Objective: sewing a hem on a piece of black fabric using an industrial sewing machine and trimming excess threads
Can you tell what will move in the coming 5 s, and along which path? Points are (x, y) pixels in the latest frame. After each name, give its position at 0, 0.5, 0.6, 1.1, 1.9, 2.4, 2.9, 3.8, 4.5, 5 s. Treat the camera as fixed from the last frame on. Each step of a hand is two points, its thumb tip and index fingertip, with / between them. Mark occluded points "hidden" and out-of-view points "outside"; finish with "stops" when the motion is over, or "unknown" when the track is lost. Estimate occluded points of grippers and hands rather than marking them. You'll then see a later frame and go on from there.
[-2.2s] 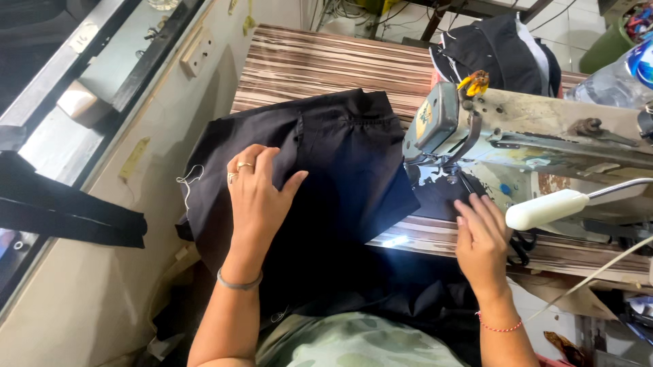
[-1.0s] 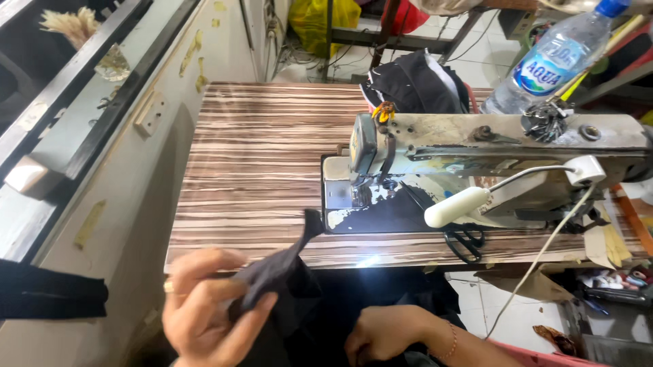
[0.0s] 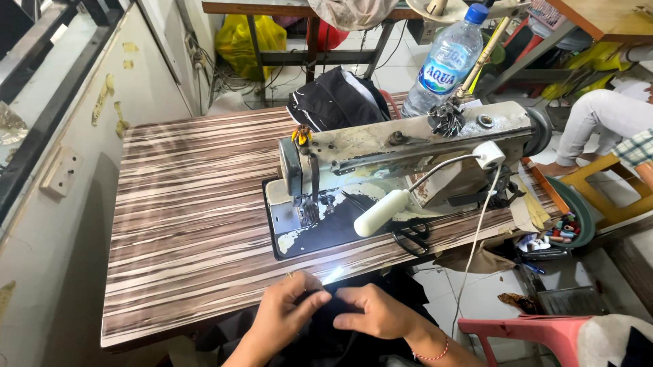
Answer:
black fabric garment: (329, 331) (325, 336) (325, 336) (309, 322) (312, 328) (317, 331) (329, 328) (336, 320) (329, 319) (312, 318)
left hand: (328, 296)/(318, 298) (322, 280)/(311, 292) (332, 289)/(319, 274) (314, 252)/(309, 268) (320, 262)/(321, 269) (331, 277)/(326, 254) (334, 280)/(328, 271) (340, 275)/(338, 270) (334, 253)/(333, 247) (306, 248)/(310, 249)
right hand: (335, 321)/(357, 315) (333, 299)/(341, 301) (329, 288)/(335, 287) (338, 252)/(337, 258) (337, 260)/(332, 260) (333, 270)/(334, 273) (338, 277)/(339, 281) (353, 266)/(346, 266) (345, 258)/(339, 247) (326, 260)/(325, 248)

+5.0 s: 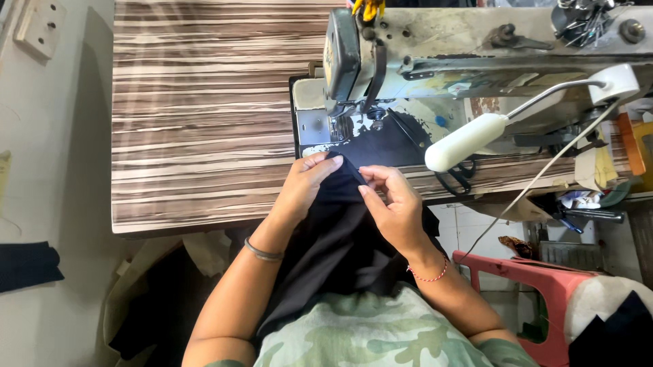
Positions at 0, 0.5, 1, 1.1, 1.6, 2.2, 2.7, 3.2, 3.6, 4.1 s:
black fabric garment: (335, 240) (330, 236) (334, 237) (336, 237) (335, 245) (335, 249) (342, 250) (348, 252) stops
left hand: (335, 164)/(340, 166) (345, 174)/(342, 173) (348, 177)/(348, 170) (342, 171)/(342, 165) (335, 168)/(341, 174) (341, 175)/(344, 179) (353, 192)/(348, 178) (357, 198)/(358, 181) (353, 194)/(356, 178) (355, 200)/(358, 175)
right hand: (361, 184)/(363, 170) (357, 171)/(353, 171) (358, 174)/(350, 169) (358, 178)/(356, 173) (359, 180)/(353, 182) (353, 202)/(346, 202) (364, 184)/(360, 187) (374, 191)/(370, 192) (374, 200)/(379, 174) (371, 192)/(371, 192)

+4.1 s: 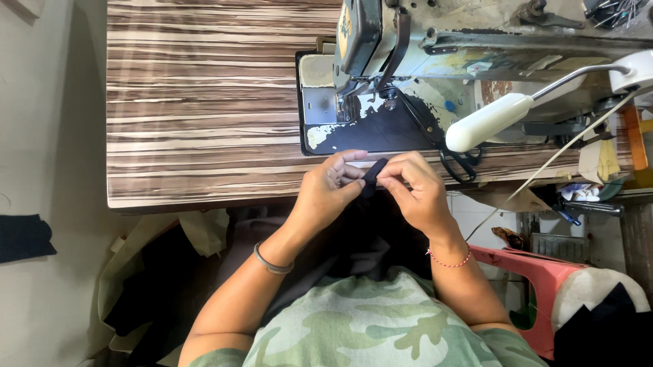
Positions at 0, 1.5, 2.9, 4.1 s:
black fabric garment: (357, 234) (353, 234) (347, 230) (334, 228)
left hand: (361, 182)/(365, 156) (359, 174)/(359, 149) (339, 170)/(337, 135) (355, 163)/(349, 160)
right hand: (379, 174)/(379, 174) (370, 170)/(369, 169) (370, 169)/(365, 159) (363, 159)/(359, 158)

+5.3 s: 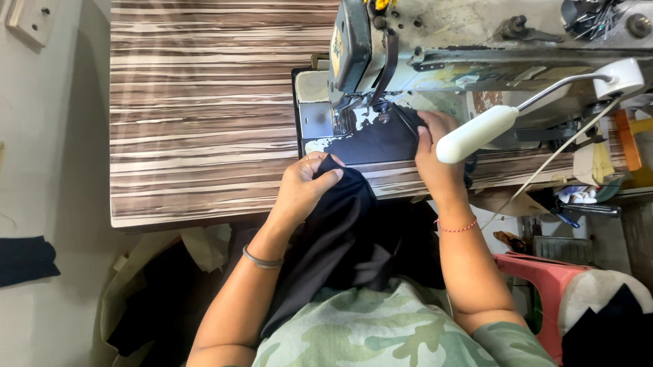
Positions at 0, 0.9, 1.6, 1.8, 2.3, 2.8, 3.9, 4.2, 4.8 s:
black fabric garment: (329, 236) (332, 224) (323, 227) (333, 232) stops
small metal thread snips: (411, 122) hidden (405, 113) (373, 164) (370, 169) (369, 180) (366, 176) stops
left hand: (339, 173)/(340, 178) (344, 159)/(343, 164) (339, 157)/(339, 160) (342, 160)/(343, 162) (340, 163)/(342, 164) stops
right hand: (422, 124)/(421, 111) (408, 119)/(406, 107) (418, 112)/(407, 117) (356, 170)/(363, 159) (375, 161)/(362, 179) (365, 170)/(359, 193) (361, 165)/(357, 187) stops

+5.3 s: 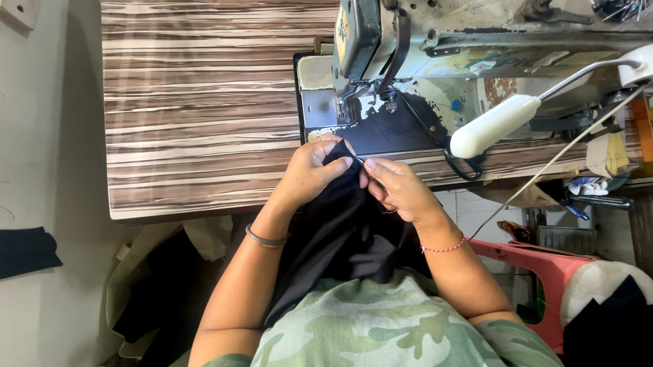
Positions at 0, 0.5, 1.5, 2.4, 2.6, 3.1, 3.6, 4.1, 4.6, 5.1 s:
small metal thread snips: (370, 169) (370, 169) (377, 165) (382, 151) (382, 154) (390, 173) (366, 207) (373, 154) (364, 153) (371, 156)
left hand: (348, 159)/(351, 156) (347, 160)/(350, 159) (349, 161)/(347, 167) (341, 157)/(350, 157) (341, 156)/(345, 161) (328, 143)/(315, 147) (352, 161)/(352, 166) (339, 125)/(340, 128) (345, 138)/(347, 139) (347, 141)/(348, 141)
right hand: (368, 159)/(362, 179) (368, 160)/(362, 181) (365, 162)/(363, 155) (369, 159)/(360, 157) (362, 169)/(361, 162) (379, 161)/(377, 160) (361, 185)/(357, 181) (360, 150)/(364, 135) (361, 157)/(364, 155) (367, 158)/(372, 156)

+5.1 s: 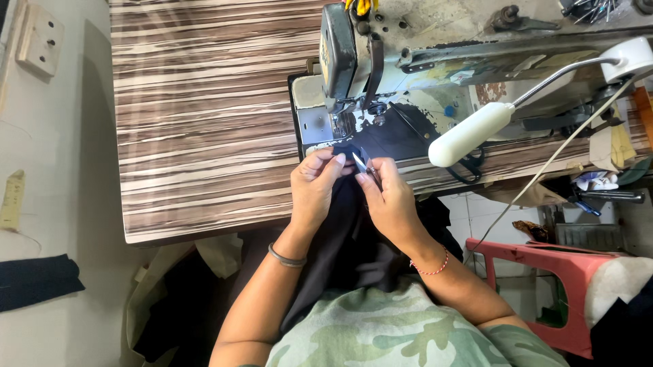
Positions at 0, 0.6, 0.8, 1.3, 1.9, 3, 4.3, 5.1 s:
small metal thread snips: (366, 168) (368, 169) (368, 169) (372, 166) (365, 167) (382, 148) (385, 155) (397, 171)
left hand: (342, 156)/(343, 156) (345, 160)/(336, 151) (346, 161)/(334, 149) (348, 164)/(335, 150) (344, 161)/(347, 156) (348, 162)/(355, 161) (346, 162)/(354, 165) (338, 160)/(346, 165)
right hand: (363, 171)/(368, 168) (363, 173)/(370, 170) (361, 173)/(369, 171) (368, 167)/(372, 166) (354, 157)/(353, 153) (355, 159)/(359, 145) (368, 158)/(365, 162) (380, 172)/(377, 173)

